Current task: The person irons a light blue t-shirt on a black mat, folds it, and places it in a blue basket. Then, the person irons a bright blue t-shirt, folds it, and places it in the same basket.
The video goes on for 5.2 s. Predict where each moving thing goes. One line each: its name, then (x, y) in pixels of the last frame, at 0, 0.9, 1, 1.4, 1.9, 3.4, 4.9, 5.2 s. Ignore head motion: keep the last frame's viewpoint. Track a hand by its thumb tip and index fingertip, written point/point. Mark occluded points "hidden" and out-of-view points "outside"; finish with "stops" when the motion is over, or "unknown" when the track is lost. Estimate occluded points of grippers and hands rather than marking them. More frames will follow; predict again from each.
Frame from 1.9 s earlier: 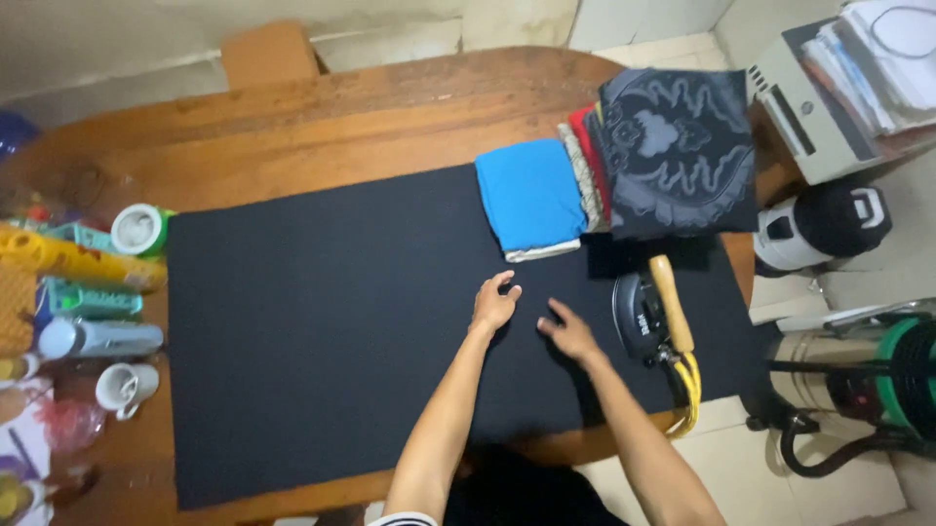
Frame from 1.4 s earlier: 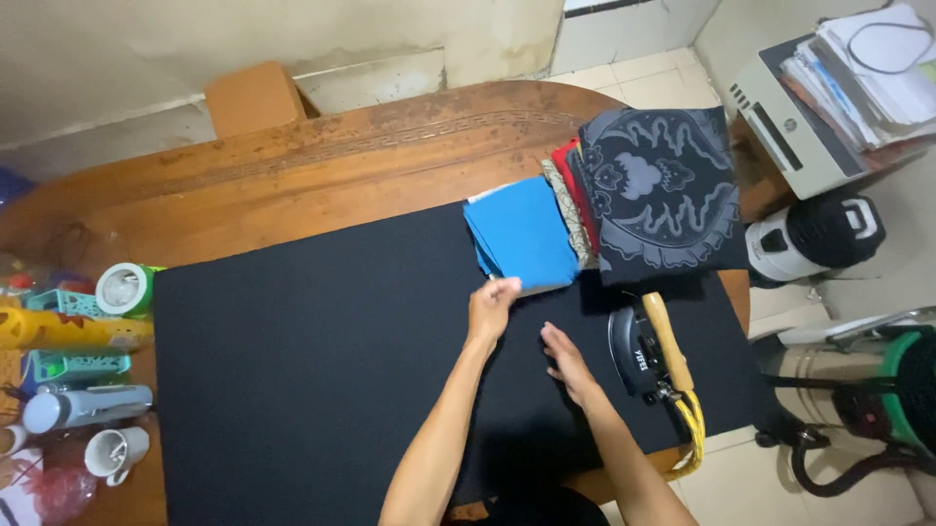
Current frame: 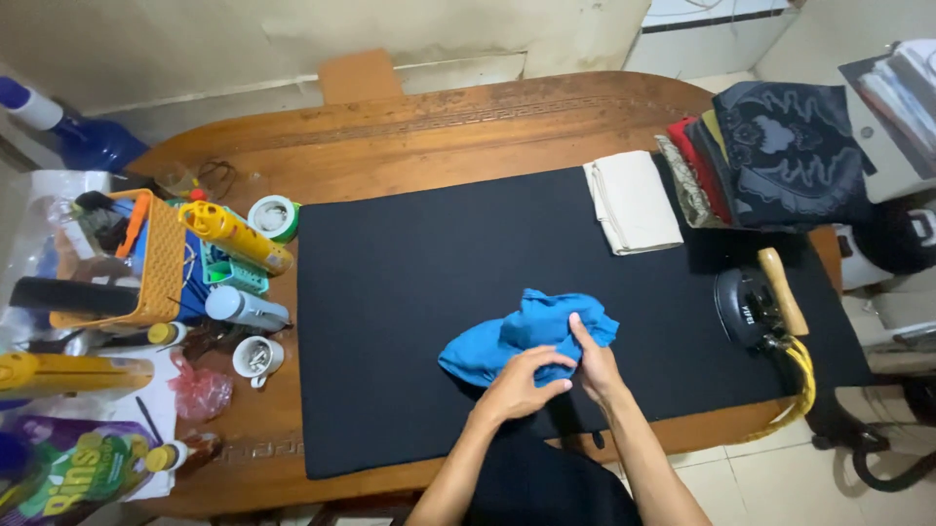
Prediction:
bright blue t-shirt: (526, 333) (557, 323) (538, 324) (519, 336) (572, 361) (484, 315) (462, 248) (469, 292)
left hand: (566, 386)/(574, 366) (436, 301)/(435, 298) (485, 292)/(483, 289) (528, 341)/(535, 303) (468, 373)/(470, 352) (371, 414)/(336, 431) (300, 302)/(280, 332) (344, 388)/(334, 388)
right hand: (571, 313)/(562, 312) (671, 284)/(663, 295) (634, 299)/(664, 256) (578, 321)/(584, 306) (676, 327)/(684, 318) (611, 371)/(624, 381) (633, 249)/(656, 256) (614, 343)/(620, 348)

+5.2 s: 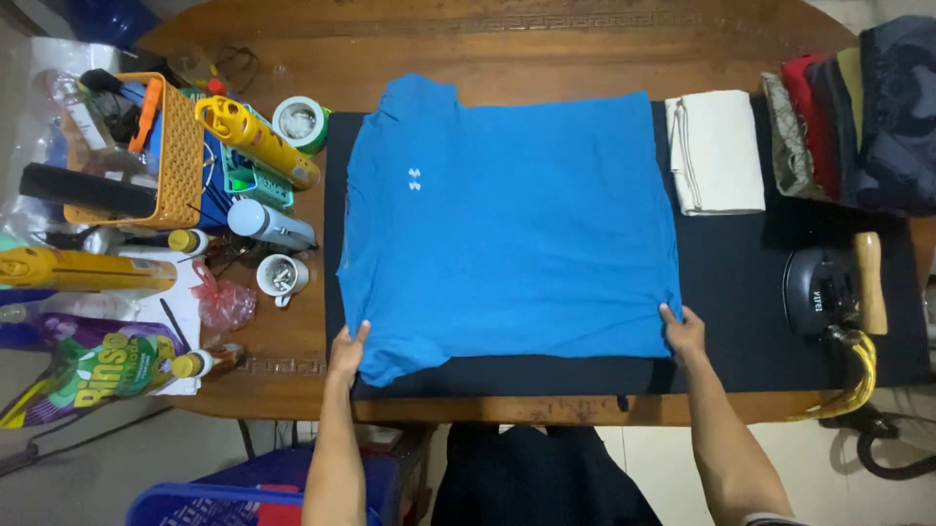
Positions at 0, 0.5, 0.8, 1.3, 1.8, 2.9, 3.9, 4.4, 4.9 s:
bright blue t-shirt: (509, 231) (517, 239) (517, 241) (517, 250) (519, 238) (519, 238) (519, 238) (530, 234) (526, 230)
black iron with wooden handle: (828, 291) (828, 291) (828, 291) (828, 291) (828, 291) (825, 288) (551, 299) (423, 317) (442, 326)
left hand: (370, 316)/(359, 313) (368, 351)/(357, 345) (377, 355)/(360, 345) (376, 262)/(371, 256) (432, 291)/(439, 268) (628, 344)/(637, 295) (386, 328)/(370, 319) (377, 330)/(376, 331) (372, 331)/(372, 332)
right hand: (656, 304)/(661, 310) (687, 319)/(691, 327) (677, 325)/(692, 322) (585, 317)/(602, 284) (583, 320)/(601, 283) (837, 282)/(868, 275) (550, 311)/(561, 290) (412, 328)/(415, 314) (439, 339)/(448, 332)

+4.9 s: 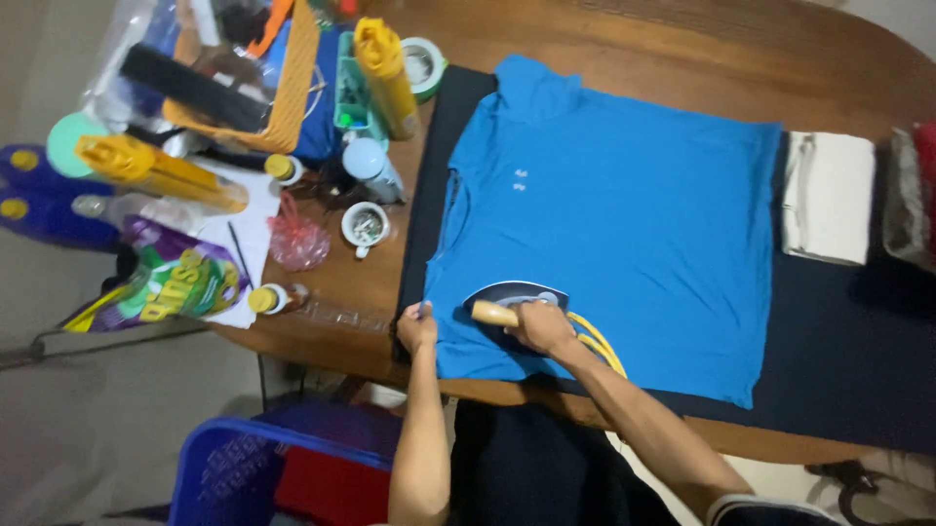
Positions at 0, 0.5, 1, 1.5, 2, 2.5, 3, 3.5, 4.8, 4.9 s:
black iron with wooden handle: (516, 314) (599, 321) (757, 351) (707, 341) (752, 337) (642, 278) (527, 261) (523, 247) (752, 280) (725, 288)
left hand: (427, 301)/(424, 301) (542, 319)/(534, 281) (523, 318)/(519, 272) (607, 338)/(607, 285) (601, 333)/(604, 283) (505, 273)/(501, 258) (463, 221)/(452, 221) (479, 215)/(470, 213) (562, 266)/(562, 233) (594, 291)/(591, 255)
right hand: (513, 327)/(520, 321) (584, 326)/(596, 320) (756, 341)/(771, 348) (688, 347)/(689, 342) (744, 341)/(751, 335) (634, 280)/(647, 277) (518, 275)/(524, 267) (510, 259)/(517, 255) (750, 272)/(765, 278) (717, 289)/(725, 289)

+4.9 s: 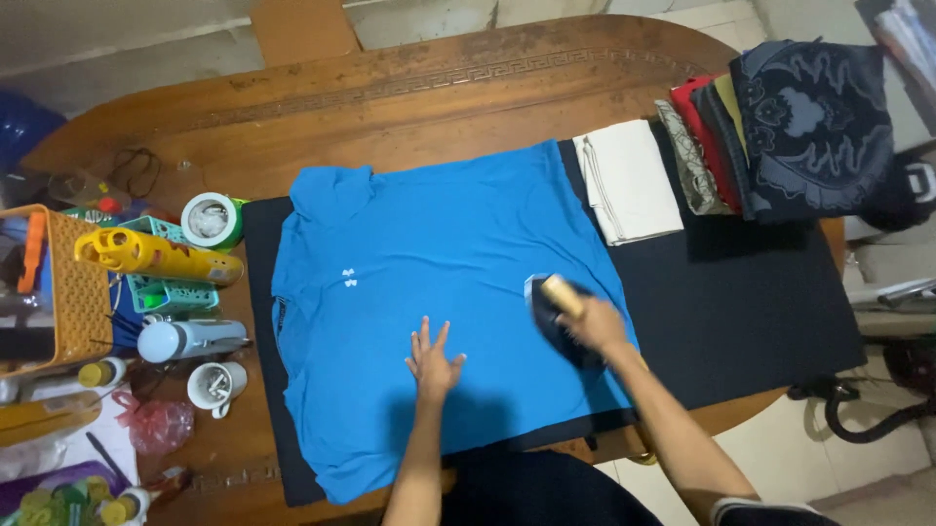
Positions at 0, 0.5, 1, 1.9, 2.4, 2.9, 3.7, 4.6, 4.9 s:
bright blue t-shirt: (448, 310) (448, 310) (448, 310) (466, 282) (450, 300) stops
black iron with wooden handle: (566, 314) (566, 269) (455, 328) (326, 278) (487, 206) (546, 232) (585, 261) (585, 359) (585, 321)
left hand: (463, 358)/(448, 325) (441, 366)/(418, 335) (304, 296)/(295, 288) (290, 289)/(289, 286) (303, 285)/(280, 269) (420, 295)/(386, 254) (485, 375)/(460, 326) (478, 386)/(451, 336) (468, 398)/(435, 348)
right hand: (560, 318)/(572, 311) (559, 265)/(576, 252) (447, 343)/(449, 315) (317, 287)/(323, 274) (477, 198)/(501, 192) (542, 223)/(564, 226) (576, 260)/(591, 255) (593, 380)/(594, 368) (583, 326)/(591, 316)

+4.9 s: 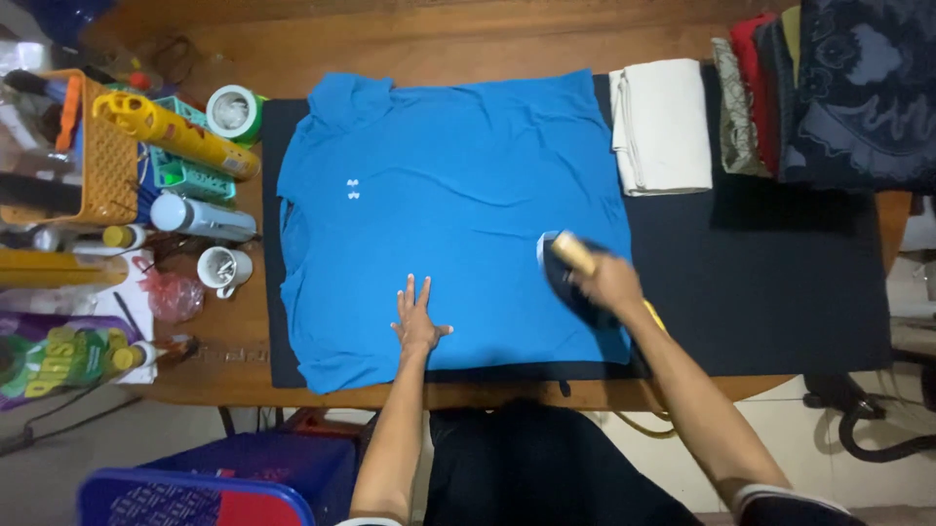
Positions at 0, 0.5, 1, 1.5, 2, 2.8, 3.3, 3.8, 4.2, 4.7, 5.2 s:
black iron with wooden handle: (579, 273) (503, 323) (525, 240) (461, 272) (484, 274) (579, 287) (587, 325) (578, 248) (534, 265) (522, 240) (517, 191)
left hand: (451, 331)/(428, 278) (415, 338)/(401, 289) (386, 338)/(370, 287) (394, 330)/(374, 277) (435, 319)/(415, 266) (476, 315)/(467, 257) (463, 317)/(452, 259) (446, 321)/(433, 265) (443, 318)/(428, 265) (438, 315)/(422, 261) (426, 307)/(401, 252)
right hand: (575, 277)/(587, 270) (490, 336)/(497, 327) (521, 234)/(542, 232) (449, 275)/(469, 262) (472, 282)/(482, 264) (568, 290)/(579, 282) (589, 350)/(594, 345) (571, 242)/(589, 238) (527, 275)/(539, 266) (522, 252)/(531, 241) (509, 188)/(532, 188)

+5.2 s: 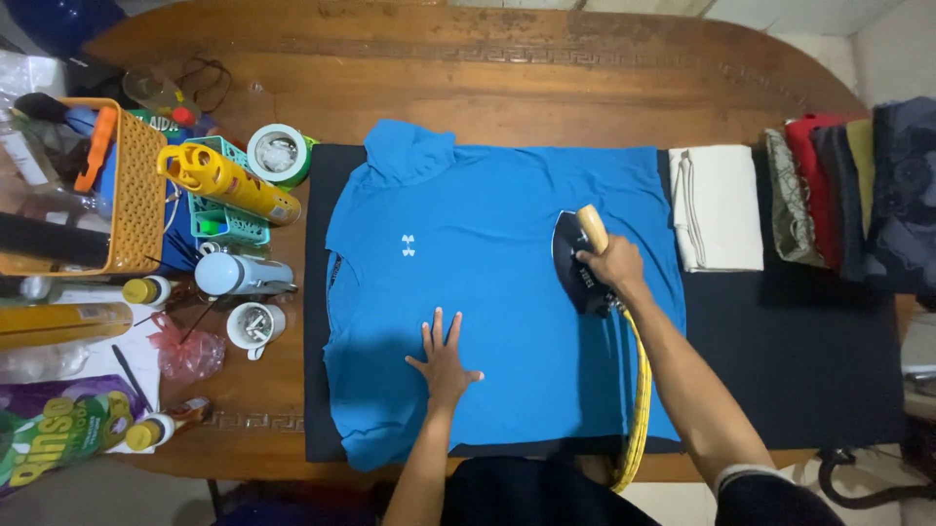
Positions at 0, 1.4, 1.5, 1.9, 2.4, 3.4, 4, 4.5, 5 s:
bright blue t-shirt: (502, 292) (502, 292) (502, 292) (502, 292) (502, 292) (502, 292) (518, 296) (503, 255) (509, 252)
black iron with wooden handle: (585, 259) (593, 266) (613, 268) (661, 328) (743, 382) (803, 350) stops
left hand: (482, 373)/(459, 313) (395, 313)/(393, 312) (409, 320)/(398, 312) (484, 350)/(471, 330) (639, 373)/(641, 356) (506, 350)/(500, 335) (369, 388)/(331, 385) (325, 307)/(296, 311) (360, 335)/(329, 359)
right hand: (576, 254)/(597, 255) (590, 253)/(612, 246) (612, 256)/(635, 251) (661, 319)/(682, 316) (751, 372)/(770, 362) (663, 362)/(690, 342) (662, 388)/(678, 383) (685, 304)/(684, 297) (650, 322)/(679, 328)

